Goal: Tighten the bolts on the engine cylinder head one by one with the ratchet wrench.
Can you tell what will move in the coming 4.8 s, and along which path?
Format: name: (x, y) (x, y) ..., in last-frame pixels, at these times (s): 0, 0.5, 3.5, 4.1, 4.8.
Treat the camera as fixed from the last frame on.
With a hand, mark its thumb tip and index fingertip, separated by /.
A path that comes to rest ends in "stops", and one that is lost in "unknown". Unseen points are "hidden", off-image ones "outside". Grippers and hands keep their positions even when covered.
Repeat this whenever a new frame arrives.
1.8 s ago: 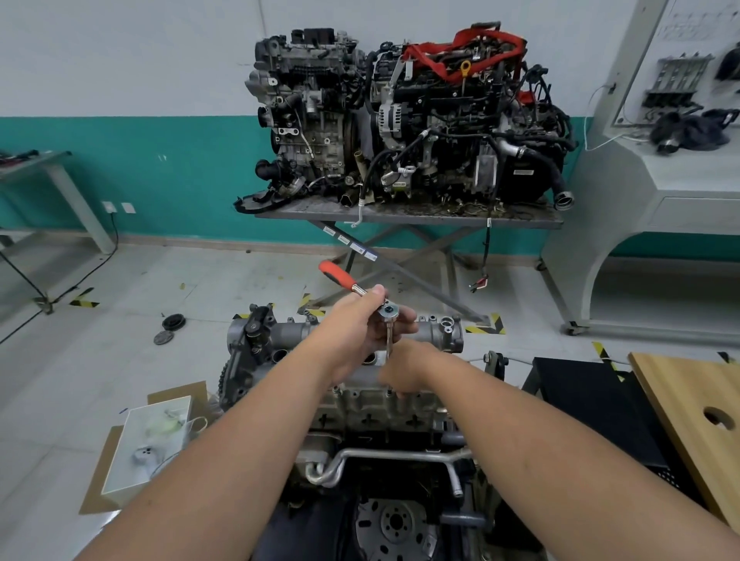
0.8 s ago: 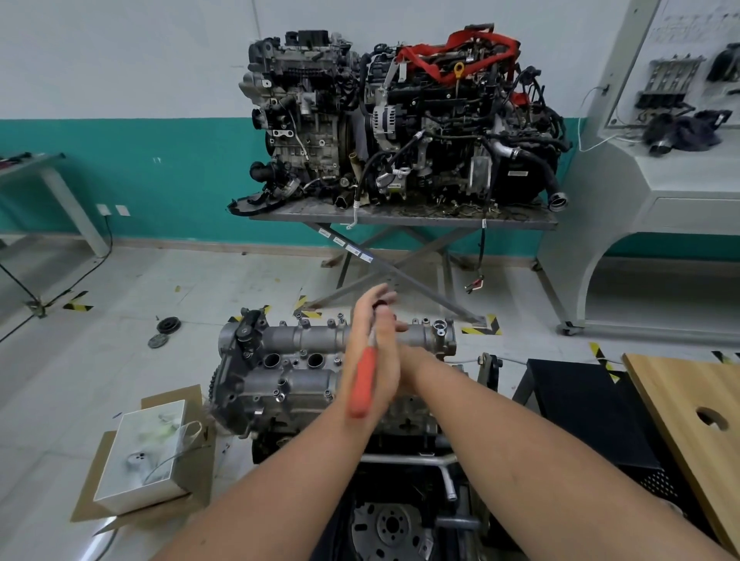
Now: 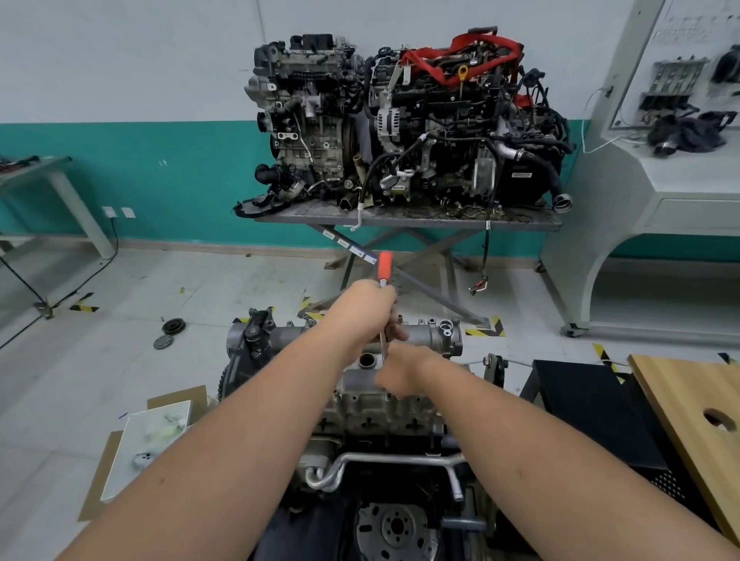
red-handled ratchet wrench with extension bar: (384, 283) (397, 339) (394, 338) (362, 291) (430, 323)
left hand: (386, 293)/(395, 304) (417, 311)/(409, 308) (414, 306)/(404, 284) (383, 291)/(396, 306) (428, 321)/(400, 321)
right hand: (383, 376)/(385, 371) (385, 353)/(388, 352) (379, 356)/(379, 353) (388, 374)/(393, 378) (384, 363)/(384, 374)

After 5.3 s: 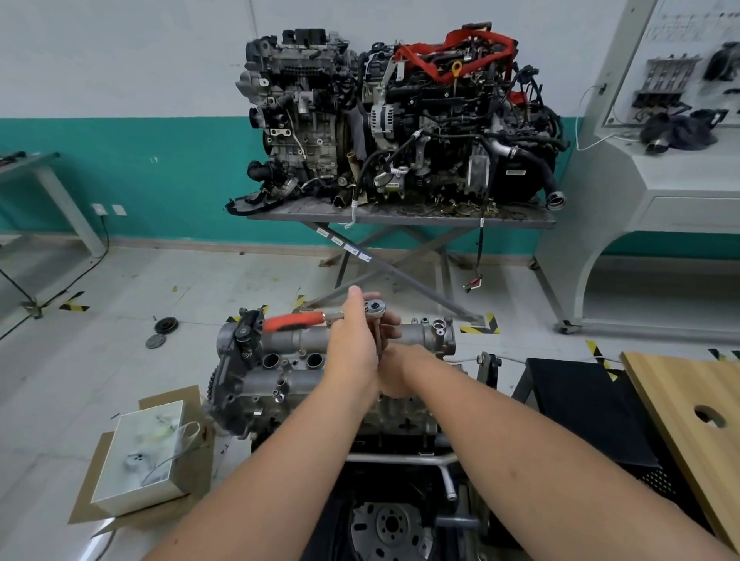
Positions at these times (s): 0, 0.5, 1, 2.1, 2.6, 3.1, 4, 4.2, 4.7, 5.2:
red-handled ratchet wrench with extension bar: (331, 316) (371, 286) (420, 316) (347, 291) (420, 331) (336, 296) (413, 295) (415, 328) (328, 318) (346, 290)
left hand: (354, 287)/(390, 300) (384, 292)/(391, 306) (412, 313)/(390, 319) (364, 293)/(378, 304) (414, 321)/(390, 320) (348, 287)/(374, 301) (402, 300)/(387, 310) (416, 323)/(384, 324) (348, 289)/(380, 296) (362, 288)/(376, 297)
right hand: (382, 375)/(383, 376) (377, 377)/(388, 383) (381, 373)/(382, 385) (380, 373)/(385, 373) (377, 365)/(379, 371) (378, 377)/(381, 371) (379, 376)/(384, 376) (375, 365)/(372, 358) (383, 380)/(379, 374) (376, 375)/(382, 370)

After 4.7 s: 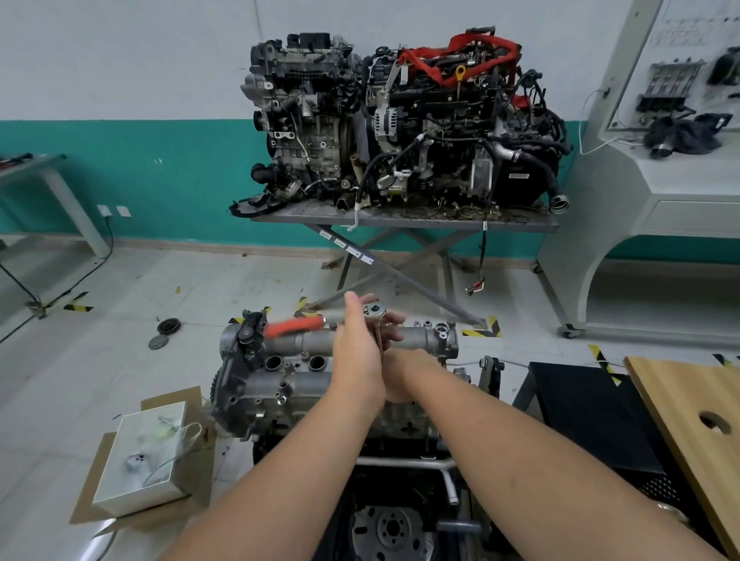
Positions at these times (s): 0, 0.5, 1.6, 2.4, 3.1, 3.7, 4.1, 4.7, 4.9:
red-handled ratchet wrench with extension bar: (331, 320) (350, 293) (329, 323) (378, 285) (347, 340) (370, 287) (371, 288) (369, 289) (360, 280)
left hand: (352, 292)/(383, 299) (366, 291)/(380, 300) (347, 290)/(383, 298) (379, 304)/(380, 315) (363, 299)/(397, 296) (384, 288)/(387, 313) (391, 302)/(394, 302) (384, 304)/(391, 303) (375, 292)/(386, 292)
right hand: (386, 383)/(382, 377) (379, 378)/(385, 373) (383, 377)/(386, 367) (380, 381)/(386, 381) (387, 388)/(383, 386) (369, 380)/(386, 382) (381, 390)/(385, 406) (376, 391)/(383, 394) (367, 385)/(375, 391)

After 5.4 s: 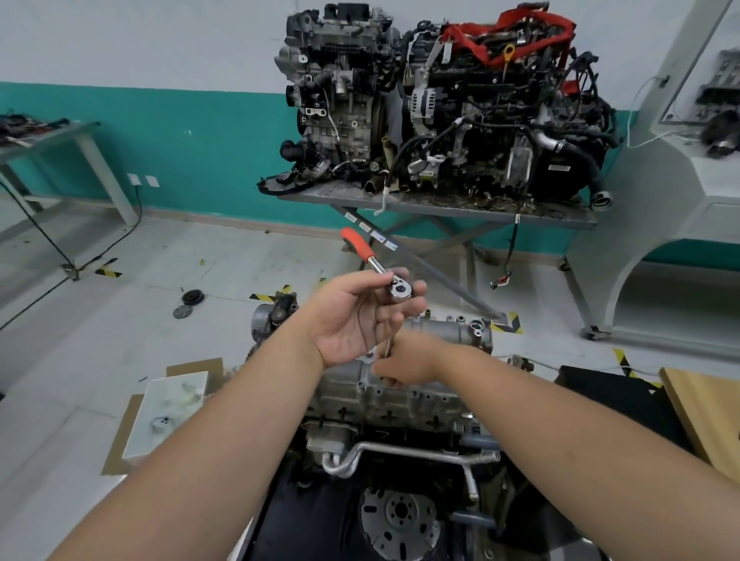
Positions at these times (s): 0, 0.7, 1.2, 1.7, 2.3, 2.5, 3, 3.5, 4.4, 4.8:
red-handled ratchet wrench with extension bar: (375, 263) (334, 275) (348, 270) (378, 271) (394, 288) (412, 299) (426, 326) (352, 272) (341, 319) (377, 278)
left hand: (397, 279)/(412, 276) (351, 288)/(357, 285) (365, 289)/(367, 295) (373, 294)/(378, 302) (385, 295)/(371, 316) (398, 301)/(381, 322) (414, 317)/(390, 308) (366, 269)/(375, 288) (357, 274)/(392, 289) (381, 276)/(370, 310)
right hand: (377, 368)/(382, 377) (350, 367)/(359, 374) (350, 368)/(359, 372) (346, 365)/(366, 379) (343, 370)/(360, 386) (356, 383)/(351, 384) (358, 369)/(367, 380) (338, 369)/(352, 380) (361, 369)/(355, 361) (381, 301)/(361, 310)

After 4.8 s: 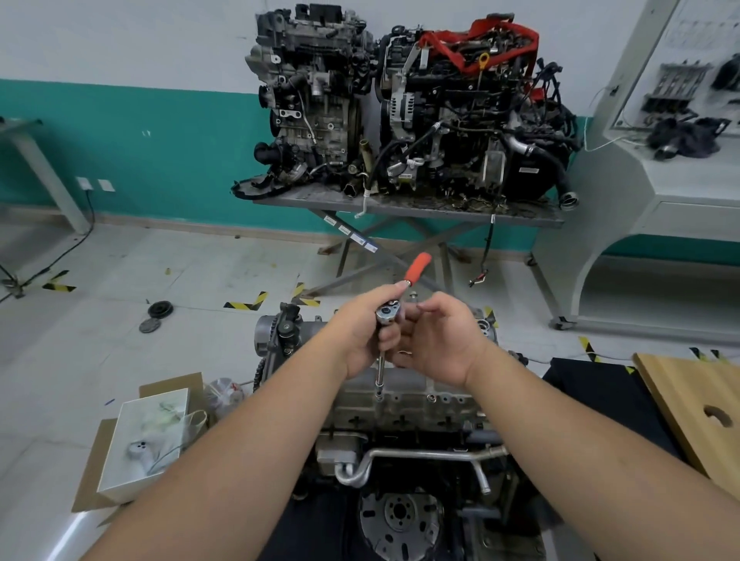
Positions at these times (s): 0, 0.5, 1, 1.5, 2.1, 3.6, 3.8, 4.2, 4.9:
red-handled ratchet wrench with extension bar: (404, 287) (433, 307) (338, 315) (427, 298) (351, 328) (363, 334) (354, 329) (410, 292) (367, 337)
left hand: (406, 285)/(400, 320) (374, 374)/(383, 369) (382, 390)/(378, 378) (382, 391)/(378, 385) (381, 390)/(381, 384) (379, 392)/(375, 396) (378, 393)/(378, 406) (380, 388)/(380, 392) (379, 393)/(378, 389)
right hand: (408, 309)/(391, 320) (389, 294)/(381, 284) (354, 313)/(362, 303) (378, 285)/(380, 291) (350, 322)/(351, 298) (363, 330)/(346, 289) (358, 321)/(343, 283) (363, 295)/(367, 300) (371, 330)/(352, 303)

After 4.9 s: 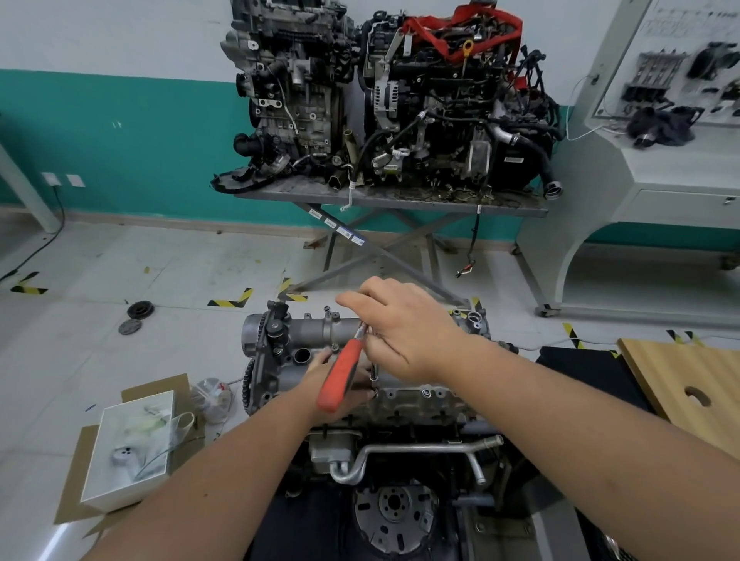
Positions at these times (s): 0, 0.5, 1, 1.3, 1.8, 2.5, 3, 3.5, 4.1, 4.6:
red-handled ratchet wrench with extension bar: (360, 334) (358, 333) (424, 298) (372, 337) (369, 335) (420, 303) (371, 336) (371, 334) (353, 285) (391, 335)
left hand: (373, 390)/(372, 385) (373, 391)/(375, 392) (374, 388)/(377, 389) (369, 385)/(369, 366) (376, 386)/(371, 373) (373, 387)/(377, 386) (368, 388)/(372, 370) (373, 386)/(372, 370) (374, 389)/(379, 391) (372, 388)/(372, 389)
right hand: (365, 328)/(344, 300) (361, 326)/(332, 290) (371, 287)/(377, 295) (364, 311)/(352, 295) (372, 330)/(344, 293) (366, 280)/(375, 287) (356, 312)/(360, 309) (370, 341)/(335, 283) (355, 299)/(356, 317) (358, 299)/(348, 280)

